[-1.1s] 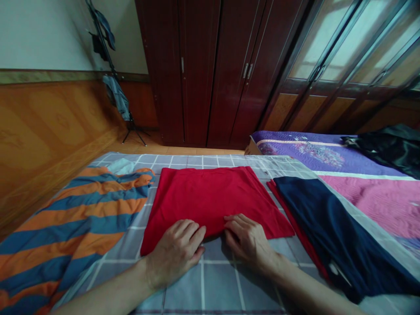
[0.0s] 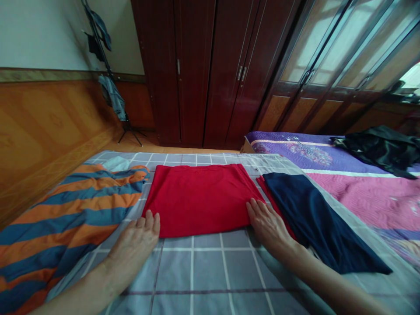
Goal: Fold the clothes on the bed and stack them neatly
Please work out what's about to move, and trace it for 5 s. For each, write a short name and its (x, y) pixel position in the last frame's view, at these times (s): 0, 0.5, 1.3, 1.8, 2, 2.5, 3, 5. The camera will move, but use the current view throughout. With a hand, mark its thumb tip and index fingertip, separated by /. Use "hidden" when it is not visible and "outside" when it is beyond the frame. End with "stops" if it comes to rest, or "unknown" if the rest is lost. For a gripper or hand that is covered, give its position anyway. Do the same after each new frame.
red shirt: (202, 199) (202, 199) (202, 199) (202, 199) (202, 199) (202, 199) (202, 199) (181, 191)
left hand: (143, 233)/(157, 218) (143, 231)/(162, 218) (173, 195)/(168, 180) (172, 195)/(168, 181) (172, 195)/(168, 181) (175, 195)/(174, 180) (188, 211)/(189, 191) (160, 166)/(170, 177)
right hand: (256, 216)/(247, 204) (253, 219)/(235, 204) (238, 209)/(249, 192) (239, 209)/(249, 192) (240, 209)/(250, 192) (241, 208)/(249, 192) (244, 209)/(255, 192) (156, 204)/(154, 198)

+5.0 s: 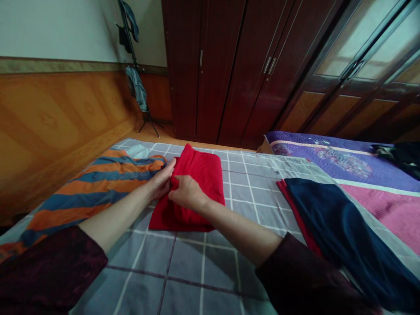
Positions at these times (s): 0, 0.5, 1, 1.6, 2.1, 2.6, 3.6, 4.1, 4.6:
red shirt: (197, 186) (191, 192) (190, 193) (190, 193) (191, 193) (192, 193) (193, 192) (196, 196) (197, 227)
left hand: (179, 158)/(187, 170) (181, 178)/(182, 169) (178, 178)/(178, 171) (180, 175)/(177, 171) (178, 178)/(175, 169) (181, 191)/(174, 173) (157, 220)/(171, 202) (166, 233)/(186, 226) unknown
right hand: (173, 195)/(172, 189) (211, 230)/(200, 215) (217, 224)/(205, 217) (218, 223)/(205, 219) (221, 222)/(212, 216) (224, 223)/(217, 221) (223, 229)/(216, 222) (238, 225)/(233, 232) (240, 280)/(241, 292)

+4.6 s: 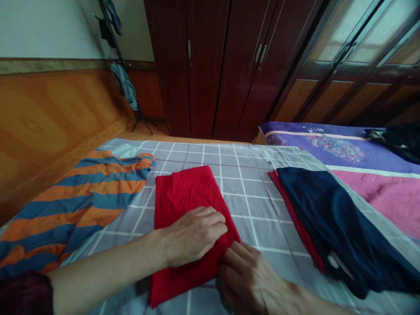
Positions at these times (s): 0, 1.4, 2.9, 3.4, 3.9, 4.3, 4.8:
red shirt: (187, 223) (194, 230) (192, 226) stops

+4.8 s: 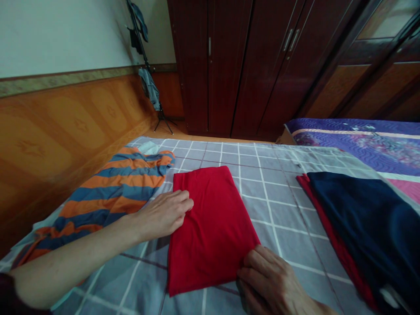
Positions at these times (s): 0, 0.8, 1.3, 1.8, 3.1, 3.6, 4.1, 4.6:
red shirt: (208, 226) (208, 226) (206, 218) (208, 219) (205, 231) (205, 231) (206, 226) (248, 244)
left hand: (181, 213)/(185, 217) (182, 249)/(181, 246) (240, 314)/(246, 245) (218, 278)/(221, 221) (217, 208)/(216, 182) (194, 178)/(193, 169) (200, 181)/(194, 177) (221, 186)/(215, 174)
right hand: (248, 280)/(246, 295) (245, 279)/(244, 294) (247, 270)/(237, 270) (251, 264)/(244, 272) (237, 299)/(222, 251) (237, 307)/(225, 255) (246, 248)/(255, 224) (300, 282)/(312, 275)

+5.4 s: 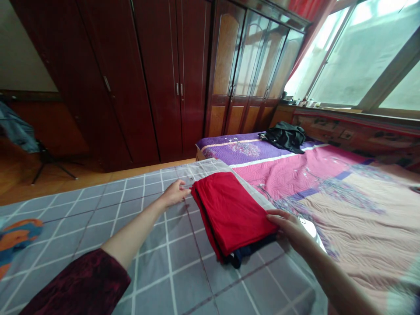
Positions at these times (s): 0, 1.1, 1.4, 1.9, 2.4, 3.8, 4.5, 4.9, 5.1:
red shirt: (231, 210) (230, 196) (231, 198) (226, 195) stops
orange and blue striped T-shirt: (14, 241) (14, 241) (14, 241) (14, 241) (14, 241) (14, 241) hidden outside outside
left hand: (194, 190)/(189, 184) outside outside outside outside outside outside outside/(81, 308) (35, 295)/(53, 266)
right hand: (266, 213)/(264, 214) (246, 214)/(246, 217) (241, 230)/(242, 231) (228, 232)/(219, 236) (227, 235)/(234, 245) unknown

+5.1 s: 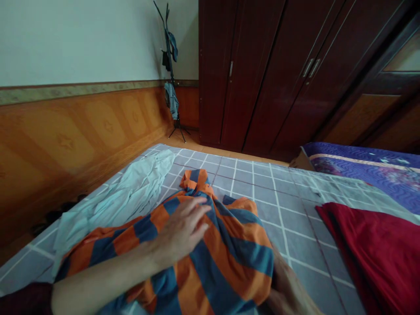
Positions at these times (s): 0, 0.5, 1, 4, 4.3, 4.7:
orange and blue striped T-shirt: (187, 254) (195, 247) (197, 274) (289, 199) (275, 95) (247, 237)
left hand: (204, 223)/(212, 210) (217, 278)/(218, 275) (203, 214)/(198, 201) (171, 104)/(167, 106) outside (132, 203)/(141, 200)
right hand: (246, 280)/(241, 239) (273, 247)/(260, 222) (264, 269)/(266, 277) outside unknown

